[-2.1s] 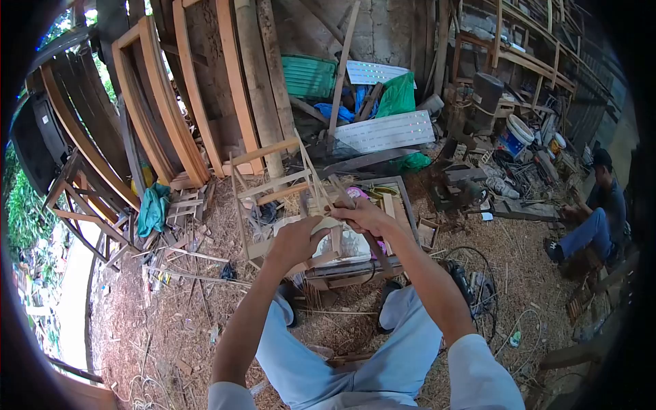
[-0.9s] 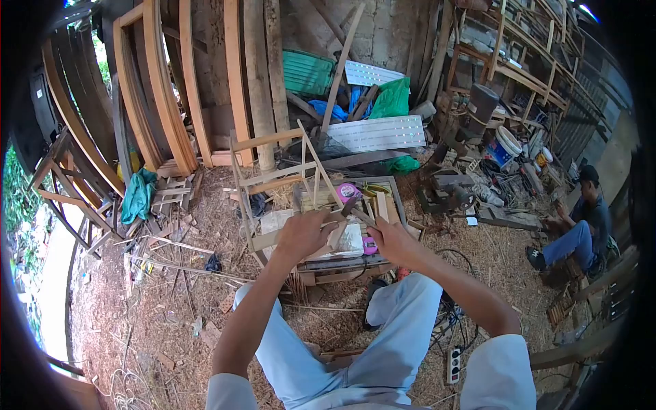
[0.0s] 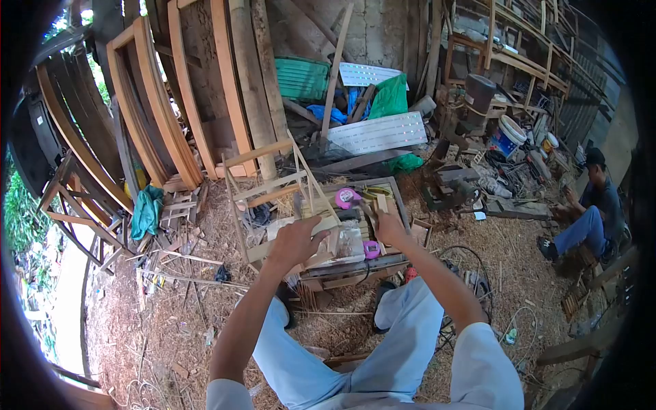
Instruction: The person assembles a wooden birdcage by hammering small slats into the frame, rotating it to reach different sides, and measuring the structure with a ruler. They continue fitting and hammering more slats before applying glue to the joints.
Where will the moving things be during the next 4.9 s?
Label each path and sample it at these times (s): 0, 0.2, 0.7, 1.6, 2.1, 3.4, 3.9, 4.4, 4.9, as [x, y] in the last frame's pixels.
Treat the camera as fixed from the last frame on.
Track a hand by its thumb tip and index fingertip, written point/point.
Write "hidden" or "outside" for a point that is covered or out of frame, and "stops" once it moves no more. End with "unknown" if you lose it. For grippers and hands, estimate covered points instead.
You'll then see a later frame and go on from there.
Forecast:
wooden birdcage frame: [280, 198] [279, 199] [269, 201] [257, 195] [270, 193] [248, 182] [299, 176] [313, 197] [293, 189]
hammer: [374, 220] [373, 220] [370, 261] stops
left hand: [327, 230]/[316, 219] [326, 229]/[314, 218] [229, 158]/[234, 162] [197, 204]/[212, 207] [207, 200]/[225, 201] [192, 203]/[197, 191] [249, 175]/[237, 153] [262, 204]/[258, 194] [247, 192]/[243, 183]
right hand: [377, 219]/[378, 214] [370, 227]/[369, 214] [338, 213]/[327, 210] [330, 168]/[314, 173] [342, 168]/[328, 175] [324, 168]/[314, 167] [299, 198]/[311, 166] [312, 205]/[320, 183] [300, 180]/[307, 176]

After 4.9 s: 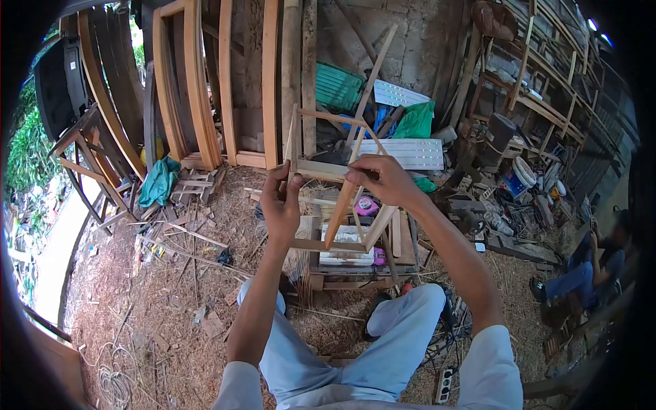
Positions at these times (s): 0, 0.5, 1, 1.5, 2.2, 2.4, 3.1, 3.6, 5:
wooden birdcage frame: [338, 181] [327, 183] [326, 156] [330, 152] [323, 156] [322, 156] [308, 162] [341, 179] [352, 190]
hammer: [390, 258] [390, 258] [390, 258] [390, 258] [390, 258] [390, 258] [390, 258] [419, 218] [378, 220]
left hand: [297, 175]/[293, 167] [302, 168]/[297, 155] [260, 199]/[280, 192] [254, 204]/[269, 190] [253, 202]/[268, 192] [283, 187]/[279, 179] [317, 212]/[306, 196] [347, 245]/[348, 224] [352, 254]/[349, 245]
right hand: [347, 174]/[350, 173] [363, 176]/[365, 168] [409, 173]/[385, 171] [408, 188]/[391, 176] [404, 184]/[381, 179] [384, 172]/[373, 167] [386, 249]/[391, 239] [405, 228]/[405, 231] [394, 231]/[397, 230]

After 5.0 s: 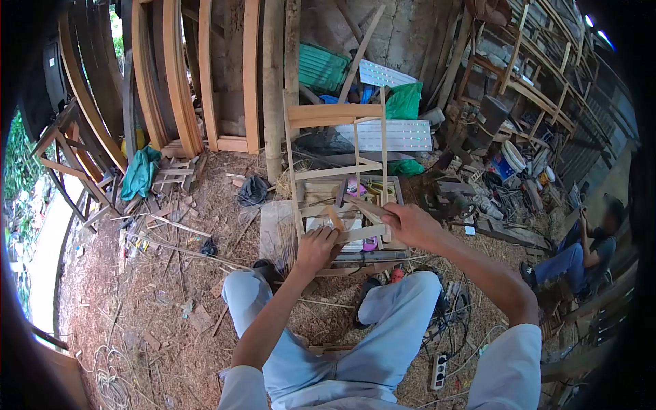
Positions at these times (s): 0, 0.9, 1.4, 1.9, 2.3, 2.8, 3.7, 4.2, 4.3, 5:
wooden birdcage frame: [338, 172] [336, 169] [335, 169] [333, 168] [332, 168] [332, 165] [317, 172] [301, 177] [296, 180] [308, 176]
hammer: [373, 209] [366, 217] [368, 214] [366, 210] [368, 205] [369, 216] [374, 208] [358, 205] [359, 203] [347, 224]
left hand: [340, 241]/[336, 232] [340, 241]/[337, 231] [338, 240]/[333, 229] [337, 242]/[333, 230] [337, 242]/[332, 230] [340, 237]/[331, 227] [278, 234]/[284, 217] [263, 218]/[270, 215] [275, 219]/[285, 222] [263, 209]/[269, 220]
right hand: [386, 216]/[389, 215] [384, 221]/[385, 216] [385, 222]/[385, 216] [385, 223]/[384, 215] [384, 223]/[384, 217] [386, 222]/[386, 216] [358, 205]/[366, 203] [352, 212]/[360, 207] [355, 213]/[366, 209] [346, 232]/[352, 236]

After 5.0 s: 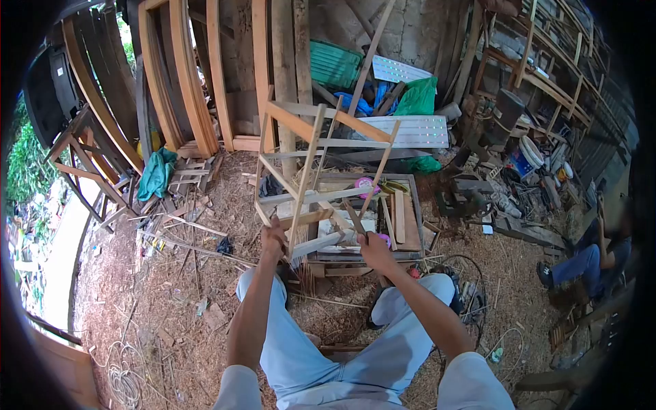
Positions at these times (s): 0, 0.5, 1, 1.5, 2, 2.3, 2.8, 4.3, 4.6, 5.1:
wooden birdcage frame: [320, 176] [346, 166] [344, 169] [320, 164] [305, 156] [295, 144] [298, 83] [322, 122] [326, 144] [337, 177]
hammer: [358, 225] [362, 226] [358, 229] [383, 235] [385, 225] [385, 231] [386, 245] stops
left hand: [275, 210]/[281, 220] [290, 191]/[291, 209] [288, 192]/[284, 207] [267, 194]/[273, 207] [264, 200]/[273, 203] [270, 192]/[280, 203] [220, 114]/[245, 129] [232, 118]/[251, 123] [238, 104]/[254, 111] [262, 117]/[272, 130]
right hand: [358, 233]/[364, 236] [360, 230]/[361, 238] [357, 235]/[356, 247] [394, 255]/[398, 256] [379, 236]/[390, 226] [359, 221]/[368, 192] [377, 108]/[375, 83] [402, 92]/[389, 115] [402, 97]/[385, 103] [400, 113]/[384, 126]

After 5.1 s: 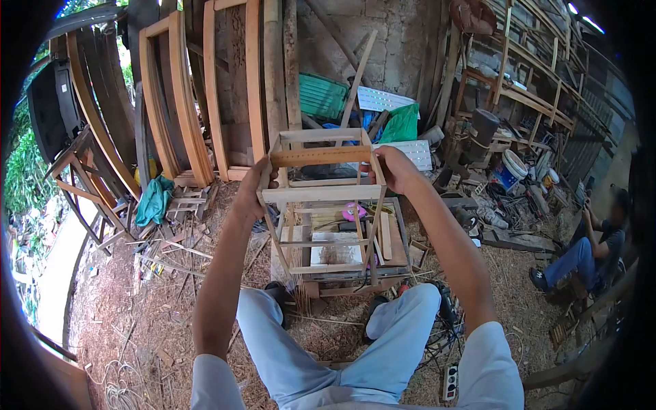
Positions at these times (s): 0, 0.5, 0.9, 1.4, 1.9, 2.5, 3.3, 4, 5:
wooden birdcage frame: [326, 200] [330, 212] [328, 183] [313, 176] [311, 169] [327, 191] [332, 187] [359, 196] [355, 192]
left hand: [262, 150]/[270, 162] [277, 166]/[284, 186] [258, 161]/[272, 175] [243, 172]/[265, 177] [244, 174]/[264, 177] [284, 218]/[286, 212] [343, 209]/[341, 184] [350, 214]/[360, 197] [351, 205]/[353, 196]
right hand: [377, 143]/[365, 155] [365, 155]/[363, 171] [373, 147]/[368, 162] [377, 155]/[357, 158] [367, 153]/[360, 149] [357, 222]/[363, 204] [353, 239]/[353, 236] [356, 250]/[360, 254] [352, 215]/[362, 196]

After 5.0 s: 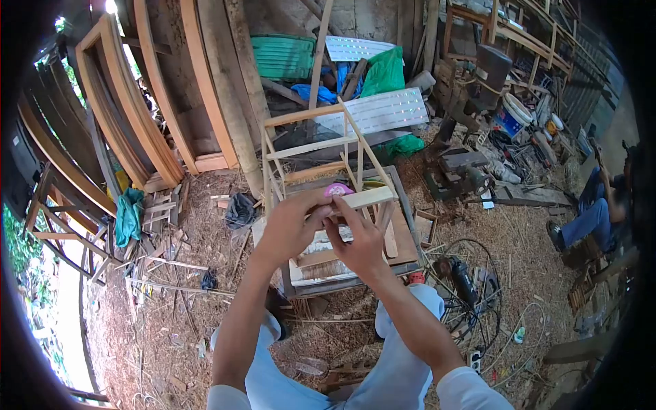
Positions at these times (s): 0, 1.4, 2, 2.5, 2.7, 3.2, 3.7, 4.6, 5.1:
wooden birdcage frame: [328, 184] [330, 191] [322, 178] [210, 148] [132, 126] [161, 69] [160, 90] [319, 190] [331, 193]
left hand: [325, 208]/[327, 192] [337, 219]/[327, 199] [327, 222]/[318, 195] [133, 234]/[141, 220] [93, 264]/[106, 231] [97, 309]/[110, 233] [104, 255]/[120, 212] [335, 214]/[324, 189] [324, 214]/[325, 180]
right hand: [330, 221]/[340, 191] [361, 246]/[358, 235] [345, 254]/[346, 244] [340, 247]/[347, 185] [351, 287]/[342, 191] [449, 237]/[408, 150] [436, 297]/[410, 172] [341, 247]/[335, 253] [341, 261]/[342, 266]

